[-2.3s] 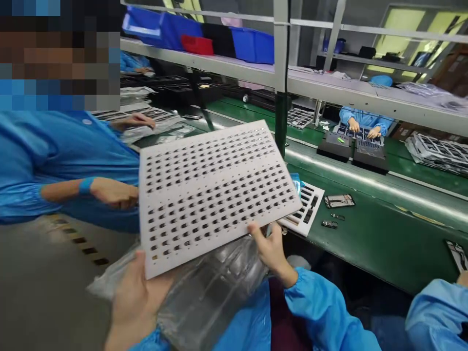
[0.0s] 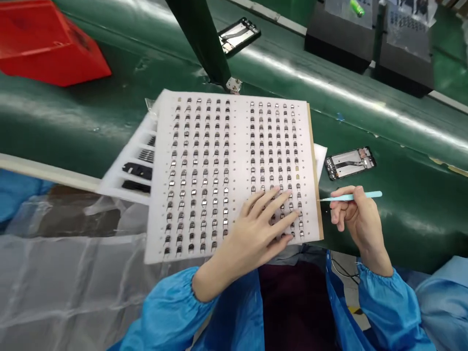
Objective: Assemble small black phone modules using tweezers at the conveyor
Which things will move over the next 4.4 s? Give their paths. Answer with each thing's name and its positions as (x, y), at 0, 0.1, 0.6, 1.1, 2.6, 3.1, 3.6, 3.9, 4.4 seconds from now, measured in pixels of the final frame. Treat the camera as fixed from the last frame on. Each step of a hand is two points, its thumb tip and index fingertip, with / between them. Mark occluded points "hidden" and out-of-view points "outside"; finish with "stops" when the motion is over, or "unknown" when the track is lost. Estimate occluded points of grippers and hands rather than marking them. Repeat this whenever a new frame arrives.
white foam tray of small components: (235, 175) (233, 172) (242, 168) stops
light blue tweezers: (352, 197) (345, 195) (338, 196) (336, 199) hidden (396, 234) (409, 228) (408, 232) (440, 250)
black phone frame with flex cable: (350, 163) (350, 163) (350, 163) (350, 163) (350, 163) (350, 163) (350, 163) (352, 160) (380, 225)
tiny black wired component: hidden hidden hidden hidden hidden hidden (382, 200) (384, 203) (417, 217)
left hand: (288, 229)/(299, 213) (287, 229)/(299, 211) (287, 228)/(301, 208) (287, 228)/(301, 208) (169, 249)/(177, 251) unknown
right hand: (354, 185)/(330, 197) (334, 187)/(321, 196) (317, 189)/(316, 196) (316, 193)/(315, 197) unknown

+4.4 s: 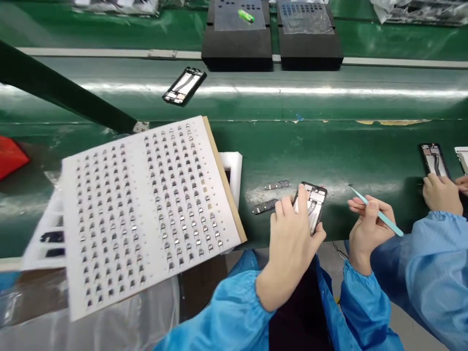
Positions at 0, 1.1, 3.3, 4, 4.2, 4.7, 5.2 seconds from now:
light blue tweezers: (377, 212) (343, 202) hidden (354, 209) (356, 207) (351, 204) (351, 204)
black phone frame with flex cable: (310, 207) (308, 219) hidden (309, 226) stops
left hand: (310, 220)/(303, 183) (300, 208)/(312, 195) unknown
right hand: (369, 198)/(363, 201) (328, 192)/(326, 199) outside (388, 189)/(385, 181) (350, 202)/(340, 196) (345, 199)/(336, 193) (346, 199)/(337, 192)

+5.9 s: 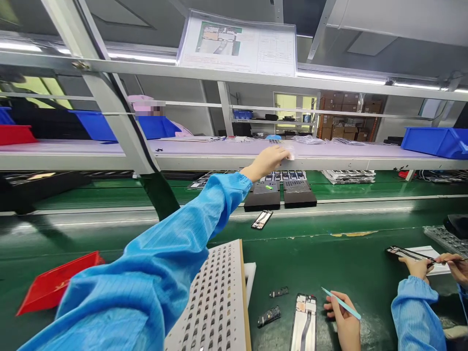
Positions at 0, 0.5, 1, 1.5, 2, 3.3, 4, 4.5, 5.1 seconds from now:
light blue tweezers: (342, 303) (353, 306) (339, 346) (341, 337) (337, 329) (342, 323) (325, 308) (318, 310) (318, 312)
clear plastic bag with sticker sheet: (290, 153) (305, 296) (300, 310) (299, 306) (299, 304) (287, 275) stops
left hand: (289, 163)/(289, 158) (295, 327)/(306, 327) outside outside/(311, 350) outside/(314, 349) (291, 317)/(301, 303) (293, 315)/(298, 311) (293, 319)/(298, 316) (293, 321)/(299, 317)
right hand: (331, 296)/(331, 296) (342, 295)/(343, 296) (323, 350)/(324, 345) (325, 340)/(326, 336) (323, 334)/(324, 332) (330, 318)/(332, 320) (312, 308)/(312, 305) (308, 313)/(310, 313) (307, 315)/(309, 318)

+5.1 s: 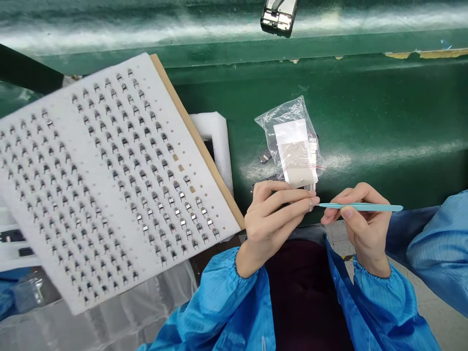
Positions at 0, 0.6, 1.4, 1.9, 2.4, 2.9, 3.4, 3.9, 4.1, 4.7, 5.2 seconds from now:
light blue tweezers: (361, 207) (378, 190) (376, 190) (337, 215) (318, 211) (330, 209) (359, 187) (340, 138) (327, 136) stops
black phone frame with flex cable: (312, 159) (312, 159) (312, 159) (312, 159) (312, 159) (312, 159) (312, 159) (282, 172) (285, 176) stops
clear plastic bag with sticker sheet: (292, 146) (294, 146) (284, 131) (288, 130) (285, 129) (218, 82) (178, 133) (166, 128) stops
tiny adhesive strip: (312, 204) (338, 178) (335, 178) hidden hidden hidden (312, 177) hidden hidden hidden hidden
left hand: (305, 203)/(319, 204) (290, 185)/(292, 157) (288, 164)/(292, 168) (288, 161)/(295, 165) (282, 152)/(287, 155) (204, 145)/(208, 149) (139, 170)/(141, 170) (274, 144)/(283, 149) (271, 152)/(282, 152) (270, 150)/(284, 152) (274, 154)/(289, 154)
right hand: (337, 207)/(337, 207) (359, 183)/(358, 184) (355, 183)/(354, 184) (314, 212)/(314, 214) (302, 211)/(301, 215) (307, 209)/(305, 210) (331, 183)/(332, 182) (313, 134)/(318, 141) (303, 132)/(309, 139) stops

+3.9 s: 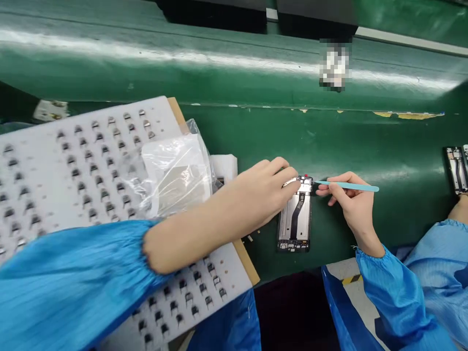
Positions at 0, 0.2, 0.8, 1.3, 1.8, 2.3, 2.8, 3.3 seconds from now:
light blue tweezers: (348, 185) (337, 183) (336, 181) (338, 183) (339, 184) (338, 188) (336, 195) (336, 198)
left hand: (288, 188)/(295, 191) (281, 191)/(290, 189) (281, 191)/(292, 190) (284, 193)/(296, 192) (287, 186)/(303, 179) (287, 189)/(301, 179) (287, 190)/(301, 180) (289, 189)/(298, 181)
right hand: (325, 180)/(327, 184) (315, 178)/(318, 182) (315, 176)/(318, 181) (314, 177)/(318, 183) (315, 179)/(318, 183) (314, 186)/(317, 186) (315, 188)/(312, 191) (317, 190)/(314, 194)

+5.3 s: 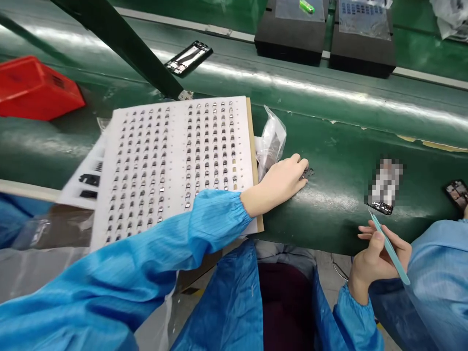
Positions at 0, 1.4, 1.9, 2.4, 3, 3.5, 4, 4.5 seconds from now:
light blue tweezers: (390, 250) (367, 237) (337, 227) (337, 228) (337, 226) (341, 226) (341, 226) (336, 225)
small black phone module: (305, 174) (300, 214) (301, 215) (303, 210) (302, 208) (312, 210) (312, 210) (296, 210)
left hand: (301, 178)/(301, 173) (293, 215)/(297, 212) (291, 220)/(294, 217) (292, 213)/(292, 216) (291, 206)/(291, 214) (296, 214)/(300, 213) (300, 212)/(299, 204) (262, 165)/(269, 156)
right hand: (377, 227)/(382, 227) (348, 220)/(349, 212) (323, 220)/(325, 213) (321, 220)/(324, 212) (322, 218)/(325, 212) (323, 216)/(329, 212) (324, 217)/(329, 212) (323, 216)/(325, 212)

